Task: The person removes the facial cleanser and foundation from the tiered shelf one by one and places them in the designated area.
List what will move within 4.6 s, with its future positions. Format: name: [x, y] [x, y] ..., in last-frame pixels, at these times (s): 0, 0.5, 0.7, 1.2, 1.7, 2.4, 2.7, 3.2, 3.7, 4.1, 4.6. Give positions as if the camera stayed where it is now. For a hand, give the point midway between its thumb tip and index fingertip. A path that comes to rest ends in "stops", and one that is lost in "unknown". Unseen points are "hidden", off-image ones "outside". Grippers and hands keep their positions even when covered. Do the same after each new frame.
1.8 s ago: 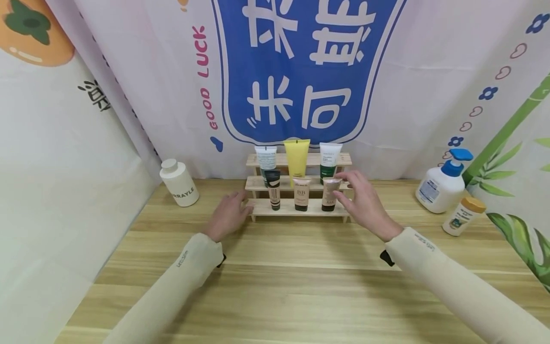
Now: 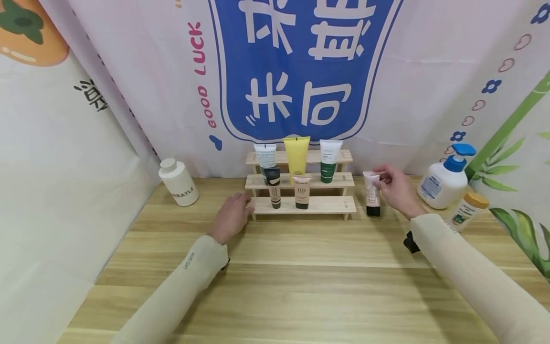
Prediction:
pinkish-beige foundation tube with black cap: [372, 193] [364, 201] [362, 203] stops
right hand: [366, 177] [357, 185] [356, 187] [355, 190] [357, 171] [327, 176] [305, 182] [298, 184] stops

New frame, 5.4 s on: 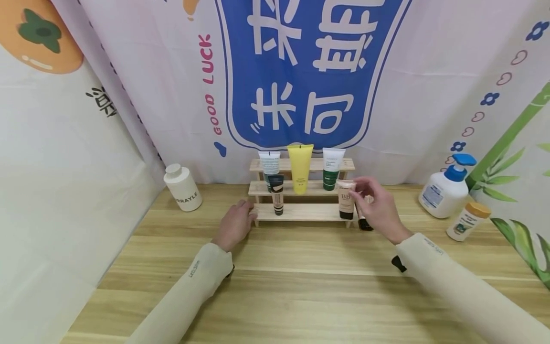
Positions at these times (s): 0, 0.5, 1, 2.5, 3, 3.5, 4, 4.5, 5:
peach BB cream tube with black cap: [346, 200] [378, 197] [382, 211] stops
right hand: [344, 188] [373, 180] [375, 192] [360, 185] [341, 187] [312, 198] [284, 194] [271, 188] [268, 185]

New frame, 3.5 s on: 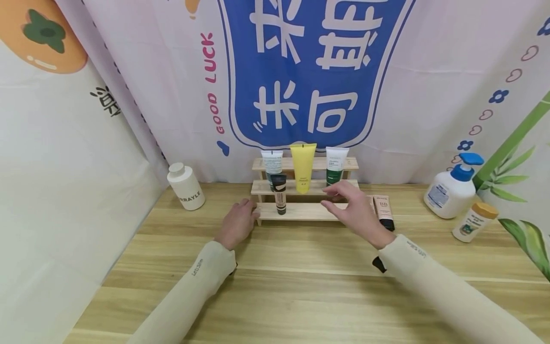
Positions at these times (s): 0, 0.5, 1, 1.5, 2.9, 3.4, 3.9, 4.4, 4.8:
black and tan concealer tube: [280, 194] [280, 194] [280, 194] [280, 194] [344, 195] [394, 198] [409, 215] [402, 215] [402, 215]
right hand: [315, 197] [287, 193] [274, 188] [271, 185] [337, 181] [390, 180] [398, 193] [392, 198] [392, 197]

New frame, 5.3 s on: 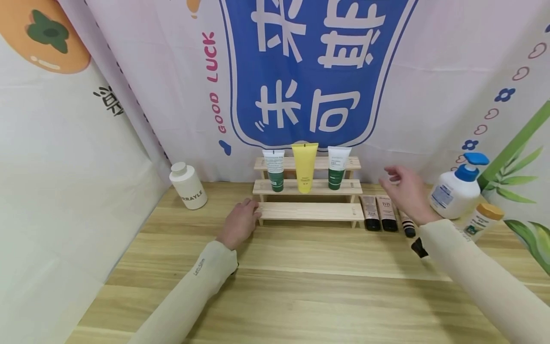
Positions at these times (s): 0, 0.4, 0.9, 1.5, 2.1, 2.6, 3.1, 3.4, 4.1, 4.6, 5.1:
white and green cleanser tube: [338, 167] [338, 167] [337, 168] [343, 172] [363, 183] [372, 206] [381, 249] [383, 259] stops
right hand: [373, 174] [344, 158] [335, 157] [341, 160] [361, 169] [371, 192] [370, 227] [370, 236] [371, 240] [369, 240] [355, 195]

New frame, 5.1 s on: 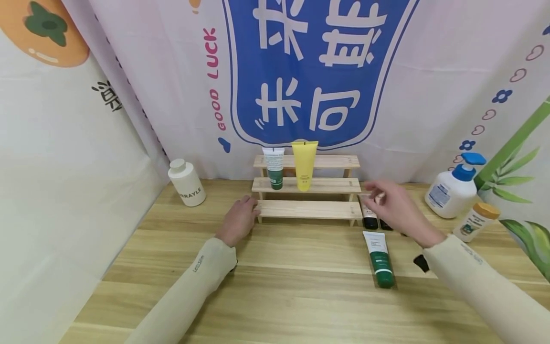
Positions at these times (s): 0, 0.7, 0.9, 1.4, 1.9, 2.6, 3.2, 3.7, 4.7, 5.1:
yellow cleanser tube: [304, 165] [304, 166] [303, 167] [306, 168] [317, 169] [342, 174] [378, 185] [407, 232] [414, 265] [412, 265]
right hand: [354, 193] [302, 150] [300, 151] [302, 155] [316, 156] [344, 160] [382, 168] [402, 208] [392, 243] [392, 243]

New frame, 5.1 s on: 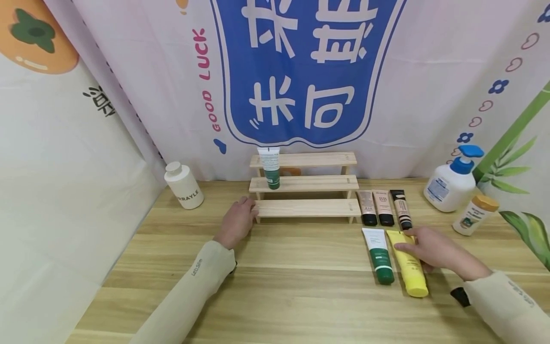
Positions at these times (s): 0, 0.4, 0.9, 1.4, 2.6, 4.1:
yellow cleanser tube: [408, 263] [405, 262] [403, 274] stops
white and green tube with dense text: [271, 167] [271, 167] [271, 167] [271, 167] [271, 168] [321, 160]
right hand: [391, 240] [388, 238] [385, 219] [323, 193] [268, 158] [318, 142]

